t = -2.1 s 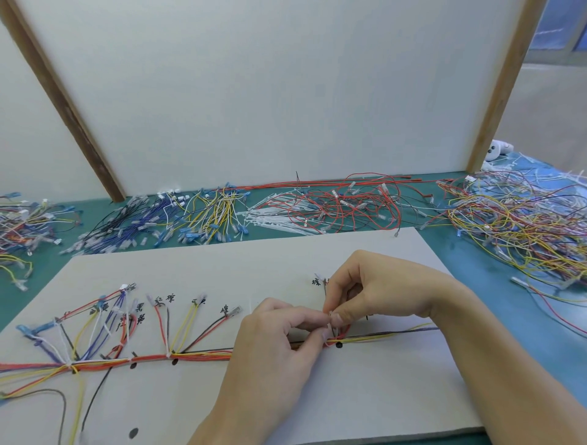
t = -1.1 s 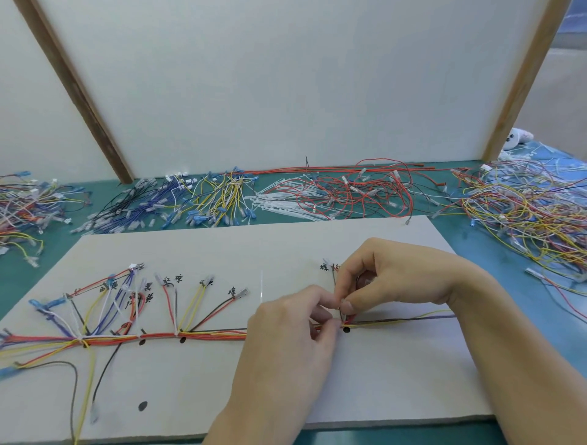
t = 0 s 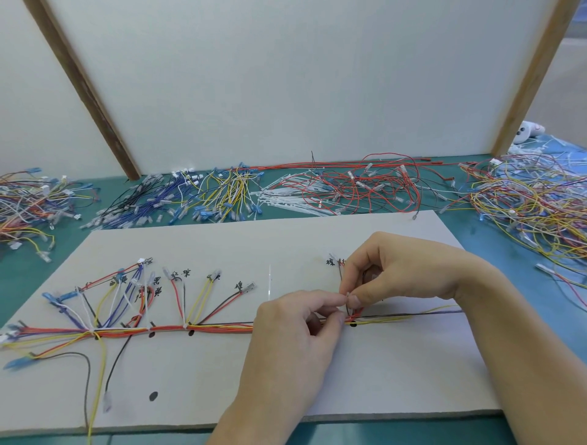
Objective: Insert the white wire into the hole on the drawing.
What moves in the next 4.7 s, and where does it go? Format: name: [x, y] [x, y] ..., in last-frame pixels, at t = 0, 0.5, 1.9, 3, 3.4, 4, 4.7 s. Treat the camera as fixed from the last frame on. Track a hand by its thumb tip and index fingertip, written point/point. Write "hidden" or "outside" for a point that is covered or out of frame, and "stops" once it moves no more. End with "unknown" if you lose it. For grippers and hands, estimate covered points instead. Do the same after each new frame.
white cable tie: [348, 306] [346, 307] [348, 303] [350, 302] [350, 303] [352, 303] [351, 293]
left hand: [343, 313]/[354, 289] [345, 310]/[353, 296] [349, 302]/[352, 297] [350, 299]/[347, 303] [354, 297]/[347, 303] [353, 298]/[347, 299] [350, 315]/[348, 317]
right hand: [348, 301]/[341, 298] [347, 303]/[339, 296] [352, 290]/[347, 291] [353, 285]/[347, 288] [354, 281]/[347, 284] [347, 289]/[345, 284] [343, 270]/[346, 267]

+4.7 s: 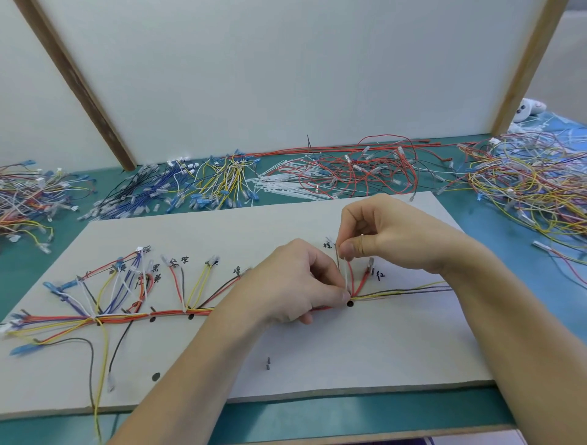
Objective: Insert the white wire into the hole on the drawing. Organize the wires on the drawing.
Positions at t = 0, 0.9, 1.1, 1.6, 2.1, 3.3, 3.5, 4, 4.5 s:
multicolored wire harness: [202, 312] [202, 312] [202, 312] [202, 312] [205, 311] [209, 310] [207, 311] [205, 296] [220, 306]
white cable tie: [348, 273] [349, 276] [350, 270] hidden hidden hidden hidden [216, 161] [282, 177]
left hand: [347, 295]/[345, 297] [346, 296]/[343, 298] [348, 296]/[343, 298] [343, 294]/[344, 293] [338, 293]/[344, 296] [343, 261]/[340, 258] [340, 256]/[335, 251] [258, 173]/[240, 168] [189, 310]/[191, 287]
right hand: [340, 252]/[343, 248] [343, 254]/[343, 250] [345, 224]/[353, 225] [350, 263]/[338, 270] [408, 261]/[406, 243] [384, 230]/[369, 222] [377, 230]/[372, 231] [263, 267]/[262, 259] [221, 306]/[222, 264]

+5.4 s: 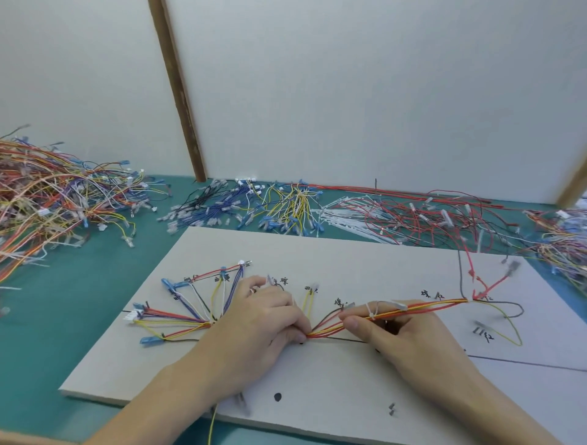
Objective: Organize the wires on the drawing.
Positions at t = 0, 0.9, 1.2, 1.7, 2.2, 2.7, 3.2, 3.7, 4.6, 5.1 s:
multicolored wire harness: [316, 334] [372, 338] [358, 339] [354, 341] [354, 335] [373, 330] [378, 328] [372, 327] [364, 285] [336, 332]
white cable tie: [477, 266] [539, 260] [554, 303] [554, 304] [521, 266] [416, 215] [428, 217] [379, 216] [422, 193] [469, 231]
left hand: [302, 329]/[307, 333] [361, 337]/[366, 337] [263, 261]/[264, 253] [213, 276]/[215, 271] [220, 272]/[222, 269] [389, 329]/[379, 310] [377, 328]/[368, 330] [373, 335]/[371, 326] [349, 289]/[359, 274] [251, 269]/[246, 246]
right hand: [349, 319]/[340, 315] [415, 326]/[408, 324] [432, 352]/[431, 331] [438, 344]/[441, 358] [431, 328]/[423, 331] [405, 298]/[402, 307] [394, 285]/[389, 293] [360, 281]/[349, 278] [334, 254]/[341, 275] [311, 317]/[308, 312]

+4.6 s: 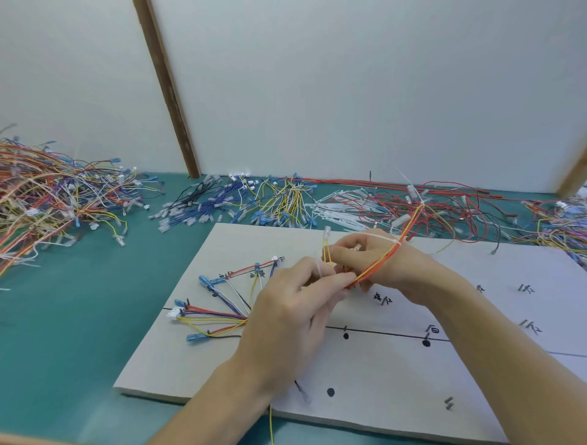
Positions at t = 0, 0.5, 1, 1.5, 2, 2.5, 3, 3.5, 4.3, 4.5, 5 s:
multicolored wire harness: [354, 280] [323, 328] [327, 357] [323, 361] [322, 365] [324, 337] [339, 343] [341, 335] [340, 330] [338, 333] [335, 339]
white cable tie: [410, 185] [457, 223] hidden hidden hidden hidden hidden hidden hidden hidden hidden
left hand: [336, 285]/[346, 269] [232, 266]/[226, 243] [280, 278]/[309, 272] [284, 282]/[297, 278] [287, 264]/[302, 267] [259, 243]/[273, 241] [281, 257]/[269, 261] [282, 248]/[265, 260] [253, 259]/[265, 260] [251, 263]/[255, 266] [254, 263]/[254, 266]
right hand: [322, 250]/[330, 271] [296, 314]/[295, 309] [293, 339]/[293, 299] [285, 333]/[294, 303] [286, 335]/[288, 296] [286, 274]/[294, 306] [278, 295]/[298, 293] [276, 273]/[279, 277] [258, 262]/[260, 266] [253, 272]/[261, 270] [261, 276]/[267, 275]

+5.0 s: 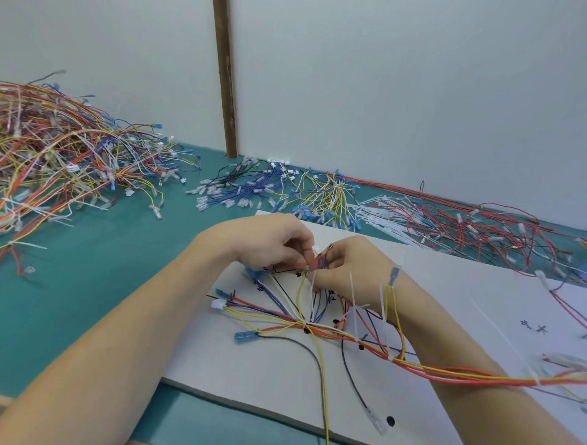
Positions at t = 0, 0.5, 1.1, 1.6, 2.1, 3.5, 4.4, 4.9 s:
multicolored wire harness: [387, 359] [387, 371] [383, 382] [388, 393] [387, 398] [394, 387] [398, 398] [422, 323]
left hand: [301, 261]/[305, 265] [266, 266]/[285, 274] [254, 261]/[277, 263] [244, 313]/[257, 300] [232, 297]/[246, 276] [311, 327]/[323, 286] [320, 333]/[321, 290] [331, 257]/[332, 217]
right hand: [310, 276]/[315, 276] [308, 265]/[310, 270] [323, 262]/[323, 268] [308, 264]/[314, 275] [331, 264]/[327, 274] [342, 297]/[342, 269] [340, 315]/[329, 284] unknown

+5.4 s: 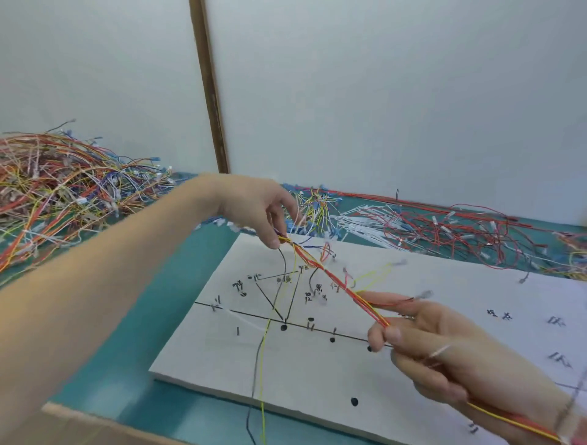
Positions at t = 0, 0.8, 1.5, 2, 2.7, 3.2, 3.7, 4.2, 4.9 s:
multicolored wire harness: [353, 295] [302, 290] [361, 207] [376, 172] [358, 173] [362, 178] [360, 186] [358, 183] [351, 210]
left hand: [276, 245]/[295, 222] [306, 232]/[305, 250] [364, 106]/[359, 91] [355, 81]/[350, 70] [367, 108]/[369, 94] [375, 119]/[384, 99] [382, 126]/[388, 107] [368, 113]/[370, 98] [372, 148]/[373, 156]
right hand: [383, 341]/[363, 327] [342, 327]/[307, 280] [374, 253]/[364, 225] unknown

